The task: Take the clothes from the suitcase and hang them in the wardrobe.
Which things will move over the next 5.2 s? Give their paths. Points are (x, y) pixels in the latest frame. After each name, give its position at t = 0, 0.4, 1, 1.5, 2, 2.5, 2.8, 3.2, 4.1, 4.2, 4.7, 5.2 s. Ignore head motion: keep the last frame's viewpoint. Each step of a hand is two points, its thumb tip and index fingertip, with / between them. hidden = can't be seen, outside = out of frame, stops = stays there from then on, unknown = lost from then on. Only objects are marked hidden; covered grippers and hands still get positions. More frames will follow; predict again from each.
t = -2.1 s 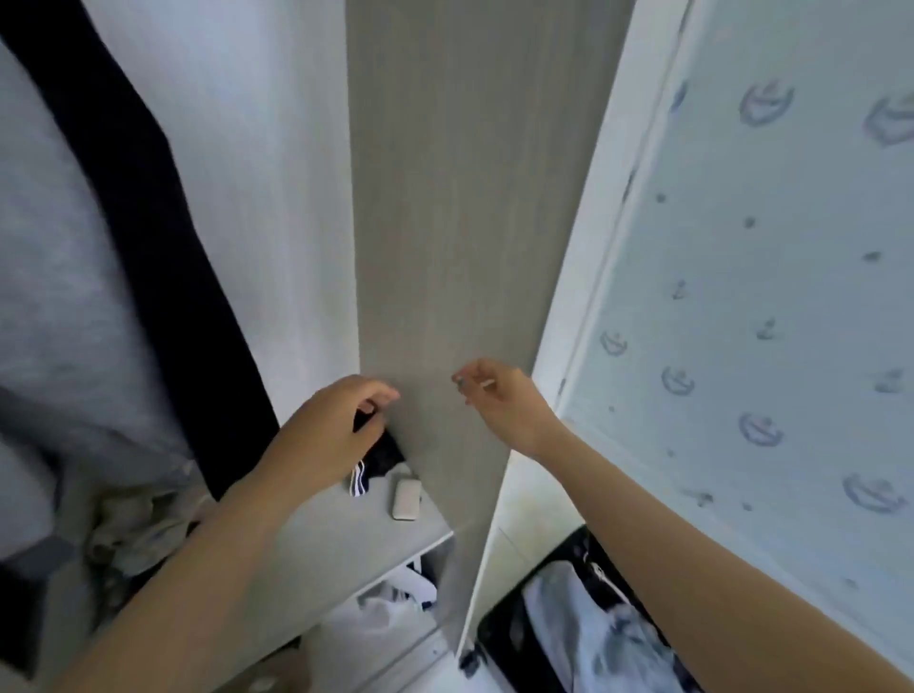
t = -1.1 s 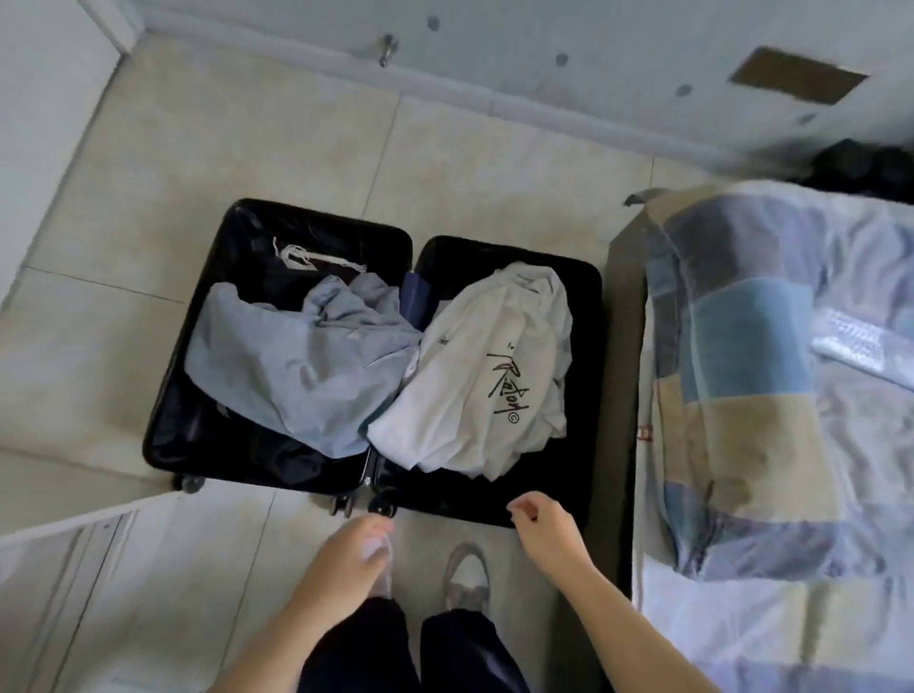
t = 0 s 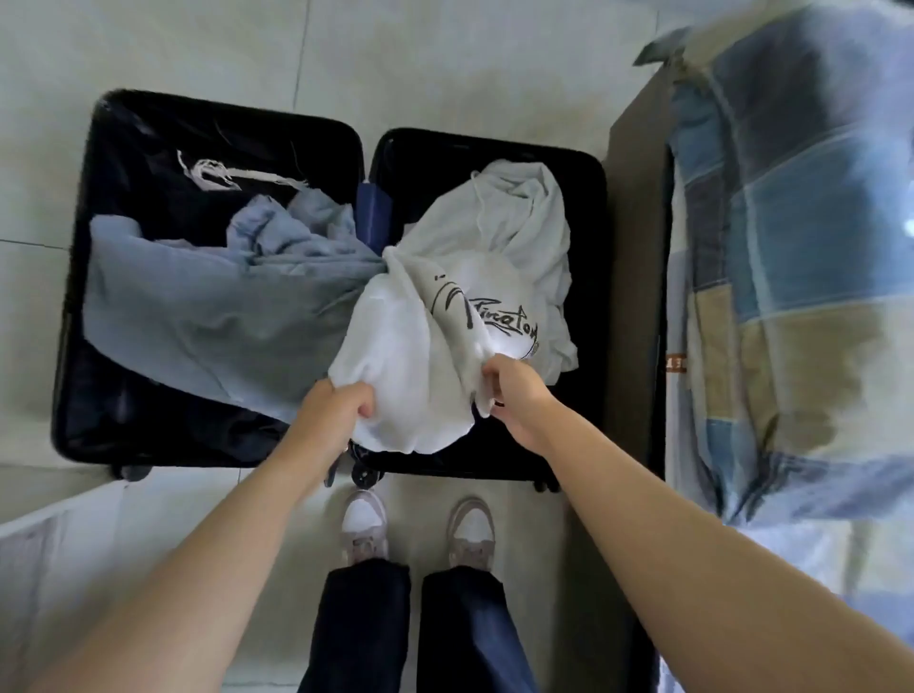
white sweatshirt with red label: (426, 350) (377, 581) hidden hidden hidden hidden hidden hidden hidden hidden hidden hidden
right hand: (484, 373)/(481, 382) (363, 387)/(386, 429) unknown

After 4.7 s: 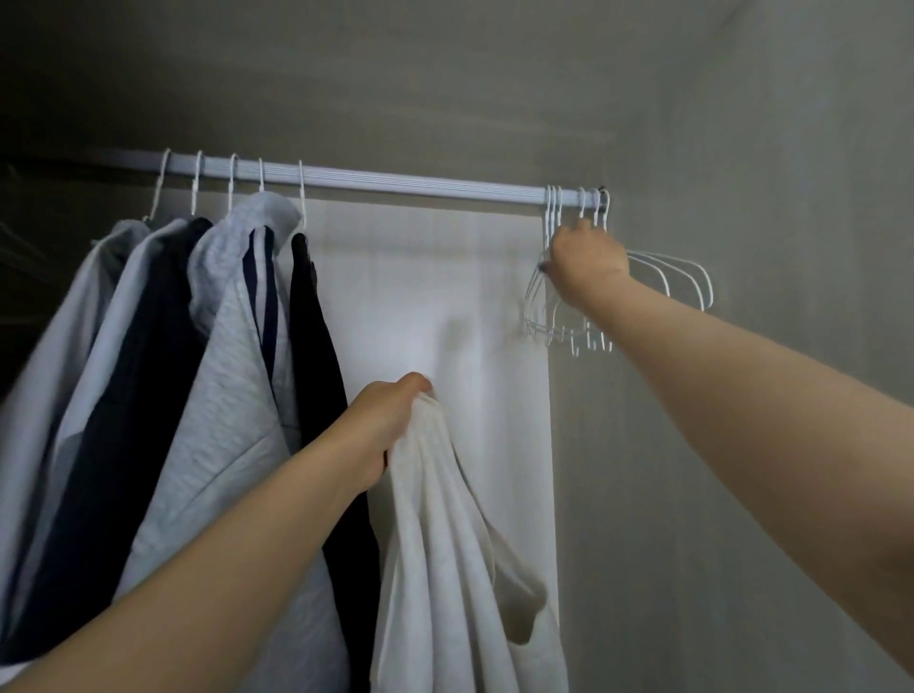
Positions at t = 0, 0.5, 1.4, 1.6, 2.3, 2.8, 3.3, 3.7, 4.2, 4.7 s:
white sweatshirt with red label: (454, 572) (422, 572) (352, 647) (358, 676) outside outside hidden hidden hidden hidden
white wire hanger: (546, 274) (531, 254) (471, 343) (500, 415) outside outside outside outside outside outside
left hand: (432, 385)/(434, 406) (415, 389)/(421, 410) (354, 436)/(357, 457) (361, 453)/(363, 474) (357, 632)/(363, 653) outside outside outside outside outside
right hand: (569, 268)/(574, 240) (570, 249)/(561, 243) (479, 340)/(474, 338) (484, 401)/(481, 387) (562, 633)/(544, 659) outside outside outside outside outside

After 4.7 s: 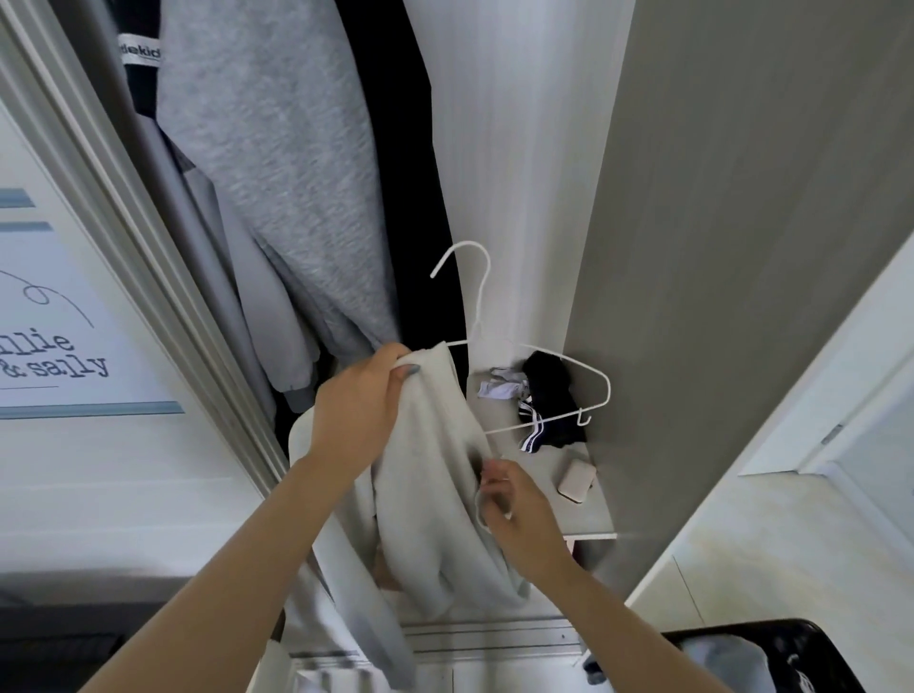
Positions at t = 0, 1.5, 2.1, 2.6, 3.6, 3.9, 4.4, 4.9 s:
white sweatshirt with red label: (421, 500) (440, 316) (429, 258) (465, 286) (473, 312) (563, 313) (652, 291) (524, 128)
white wire hanger: (483, 379) (410, 26) outside (497, 25) (460, 47) (547, 37) (614, 29) outside
left hand: (408, 359)/(404, 357) (276, 44)/(303, 44) outside (332, 101)/(362, 93) (394, 49)/(416, 75) (481, 40)/(489, 62) (401, 165)/(369, 148) (349, 109)/(327, 111)
right hand: (488, 504)/(479, 476) (657, 85)/(620, 88) (602, 19)/(568, 7) (612, 59)/(580, 29) (592, 130)/(578, 156) (631, 52)/(576, 53) (657, 23)/(619, 35) outside

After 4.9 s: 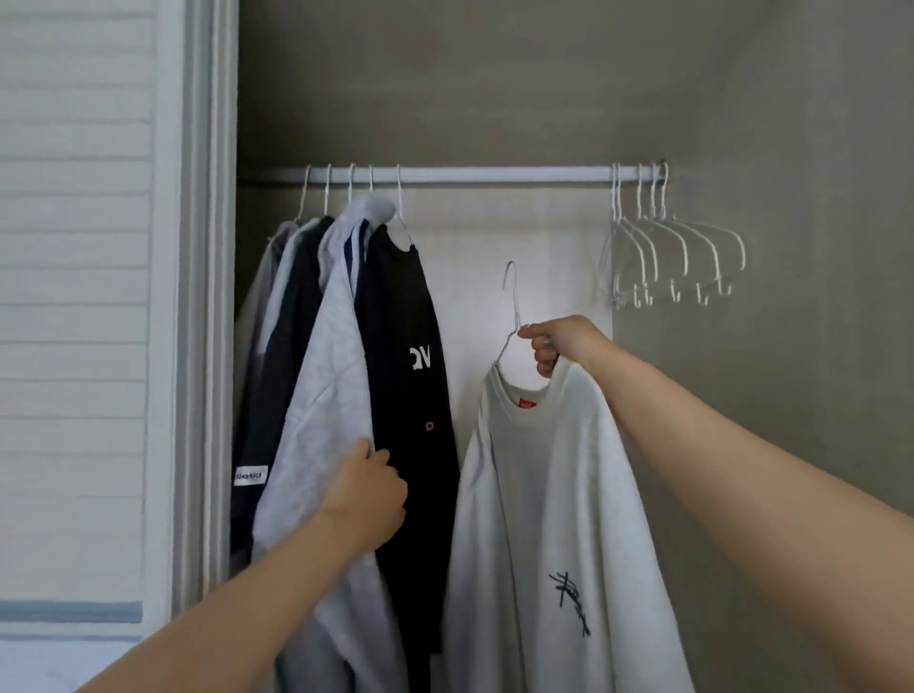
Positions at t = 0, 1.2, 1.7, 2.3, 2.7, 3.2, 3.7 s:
white sweatshirt with red label: (550, 543) (457, 373) (437, 454) (497, 679) stops
white wire hanger: (518, 340) (429, 216) (414, 219) hidden hidden hidden hidden
left hand: (405, 498)/(386, 495) (381, 295)/(376, 251) (409, 321)/(412, 282) outside unknown
right hand: (533, 339)/(523, 338) (430, 230)/(428, 226) (427, 256)/(426, 288) outside unknown

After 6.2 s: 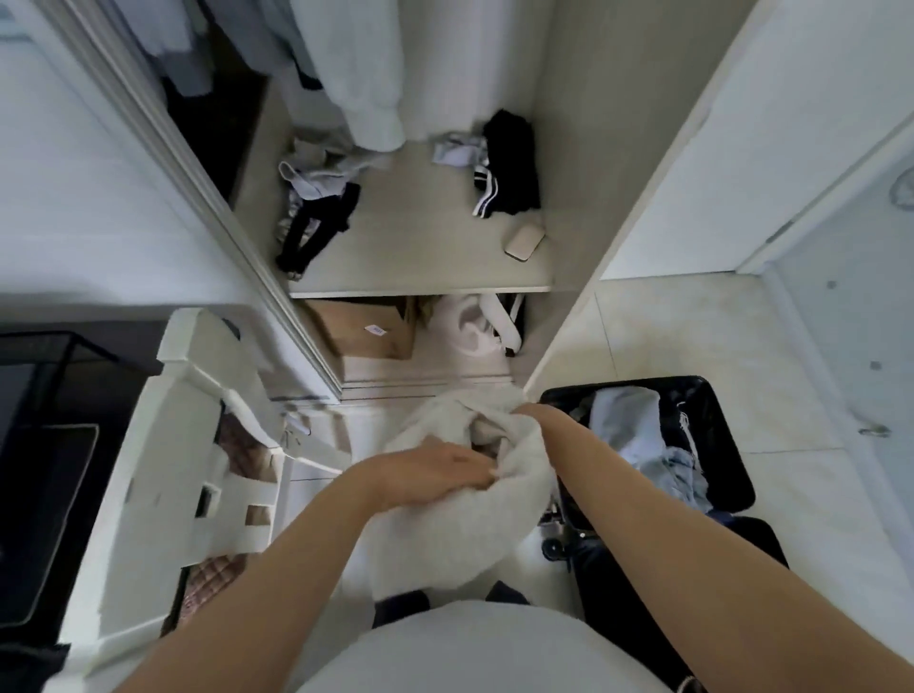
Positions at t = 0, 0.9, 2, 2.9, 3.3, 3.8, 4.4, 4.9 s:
light grey hoodie with blue lettering: (457, 500) (456, 430) (404, 375) (492, 413) (473, 408) (437, 322) outside outside
left hand: (496, 479)/(489, 502) (349, 324)/(364, 314) (383, 295)/(421, 213) (455, 434)/(453, 389) (401, 346)/(405, 330) (363, 175)/(372, 148) outside unknown
right hand: (505, 417)/(499, 419) (559, 402)/(567, 400) (500, 314)/(473, 303) (575, 266)/(531, 282) (557, 342)/(569, 332) (502, 279)/(508, 242) outside unknown

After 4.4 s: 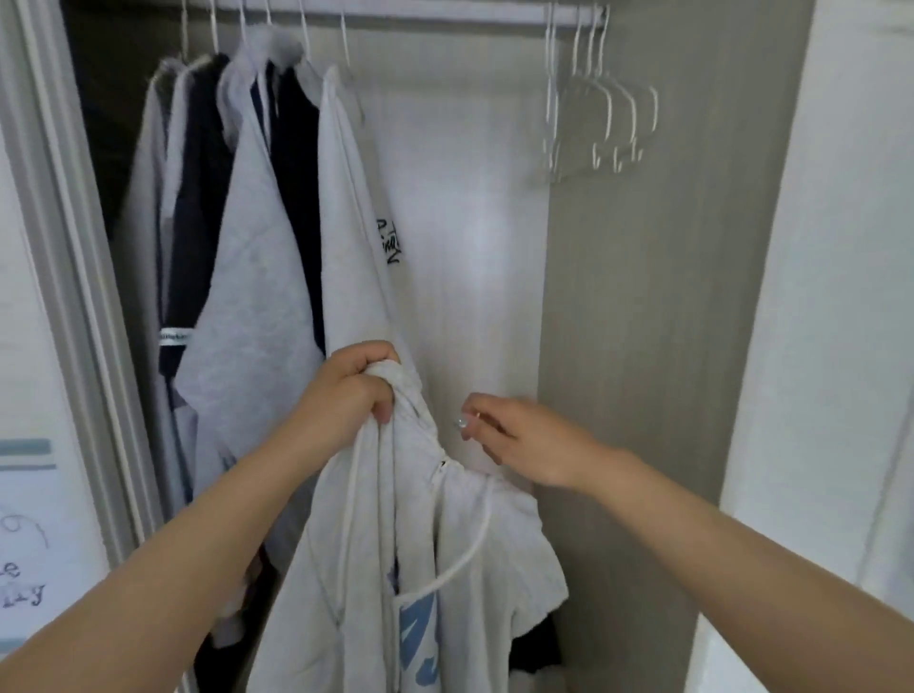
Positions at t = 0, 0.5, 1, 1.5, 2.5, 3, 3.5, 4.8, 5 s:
light grey hoodie with blue lettering: (407, 557) (414, 349) (436, 313) (416, 328) (372, 545) outside outside outside outside
white wire hanger: (550, 100) (550, 100) (533, 75) (455, 82) (511, 368) (563, 636) outside outside outside
left hand: (379, 417)/(384, 395) (390, 254)/(390, 239) (411, 228)/(417, 219) (394, 269)/(395, 260) (381, 412)/(384, 394) (379, 655)/(389, 638) outside outside outside
right hand: (458, 416)/(472, 435) (507, 73)/(530, 46) (570, 67)/(568, 38) (494, 114)/(498, 84) (536, 311)/(517, 334) (572, 577)/(607, 618) outside outside outside

